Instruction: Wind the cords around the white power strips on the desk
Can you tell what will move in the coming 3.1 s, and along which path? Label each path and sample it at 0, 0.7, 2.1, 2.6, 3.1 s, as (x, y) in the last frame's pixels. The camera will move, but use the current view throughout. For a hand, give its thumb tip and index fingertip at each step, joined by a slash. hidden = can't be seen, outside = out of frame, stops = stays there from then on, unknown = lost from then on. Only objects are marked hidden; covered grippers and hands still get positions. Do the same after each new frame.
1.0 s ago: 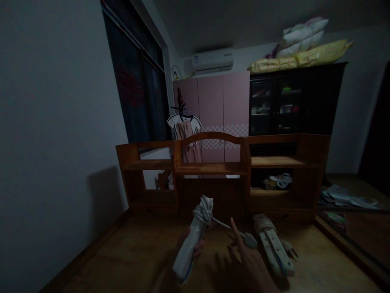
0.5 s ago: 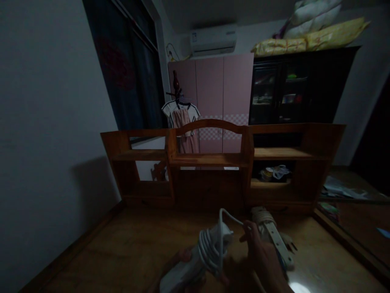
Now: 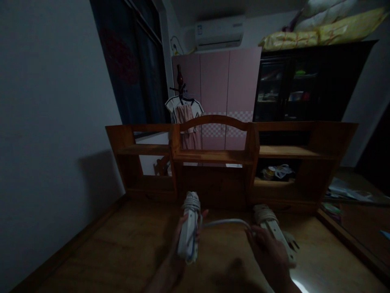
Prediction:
white power strip with grey cord: (190, 228) (187, 230) (193, 238) (208, 278) (211, 280)
left hand: (192, 213)/(202, 212) (188, 216)/(203, 221) (194, 222)/(208, 236) unknown
right hand: (248, 236)/(248, 234) (246, 226)/(241, 228) (239, 238)/(241, 217) (242, 235)/(230, 227) (236, 248)/(233, 244)

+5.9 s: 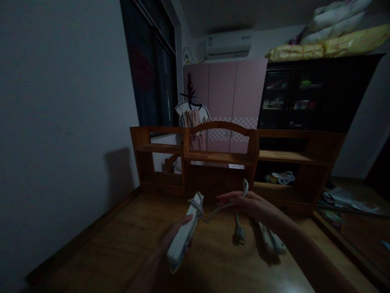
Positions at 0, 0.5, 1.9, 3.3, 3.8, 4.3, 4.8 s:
white power strip with grey cord: (186, 230) (186, 253) (207, 257) (166, 265) (176, 268) (174, 263) (179, 267)
right hand: (234, 197)/(222, 197) (225, 190)/(222, 187) (223, 207)/(207, 229) (274, 207)/(275, 203) (260, 210)/(271, 196) outside (239, 255)/(239, 255)

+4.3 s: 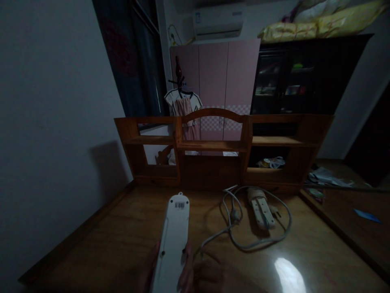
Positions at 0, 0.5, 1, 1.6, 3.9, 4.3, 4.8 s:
white power strip with grey cord: (172, 248) (177, 251) (210, 263) (224, 270) (207, 235) (226, 260) (193, 242)
left hand: (164, 241)/(188, 255) (175, 236)/(192, 238) (205, 252)/(224, 251) (216, 257)/(222, 251) (221, 240)/(212, 225) (232, 284)/(229, 253) (204, 228)/(198, 222)
right hand: outside/(194, 292) (235, 234)/(235, 234) (228, 231)/(225, 223) (216, 227)/(213, 219) (215, 233)/(217, 233) (218, 235)/(216, 233) (208, 221)/(211, 233)

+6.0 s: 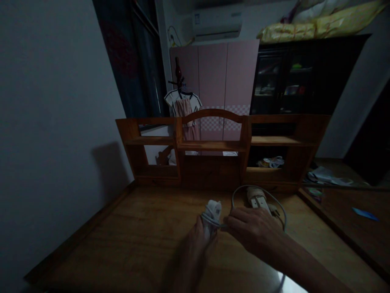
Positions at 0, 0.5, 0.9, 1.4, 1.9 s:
white power strip with grey cord: (207, 230) (224, 252) (197, 239) (212, 237) (228, 259)
left hand: (213, 227)/(207, 217) (235, 269)/(228, 243) (208, 225)/(199, 216) (221, 244)/(214, 227) (231, 274)/(231, 254)

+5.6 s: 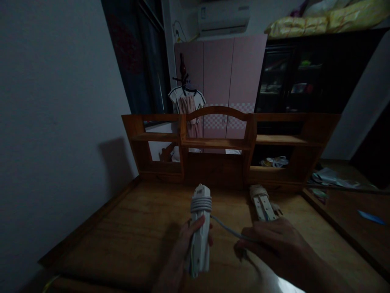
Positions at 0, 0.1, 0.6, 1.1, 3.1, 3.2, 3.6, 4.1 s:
white power strip with grey cord: (200, 230) (210, 238) (242, 261) (211, 232) (234, 265) (238, 266) (243, 270) (206, 227)
left hand: (204, 217)/(207, 225) (218, 228)/(216, 225) (247, 283)/(240, 247) (222, 243)/(206, 220) (238, 285)/(231, 256) (243, 291)/(235, 263) (237, 290)/(235, 256) (214, 222)/(205, 217)
right hand: (243, 246)/(244, 253) (243, 243)/(246, 250) (224, 240)/(227, 233) unknown

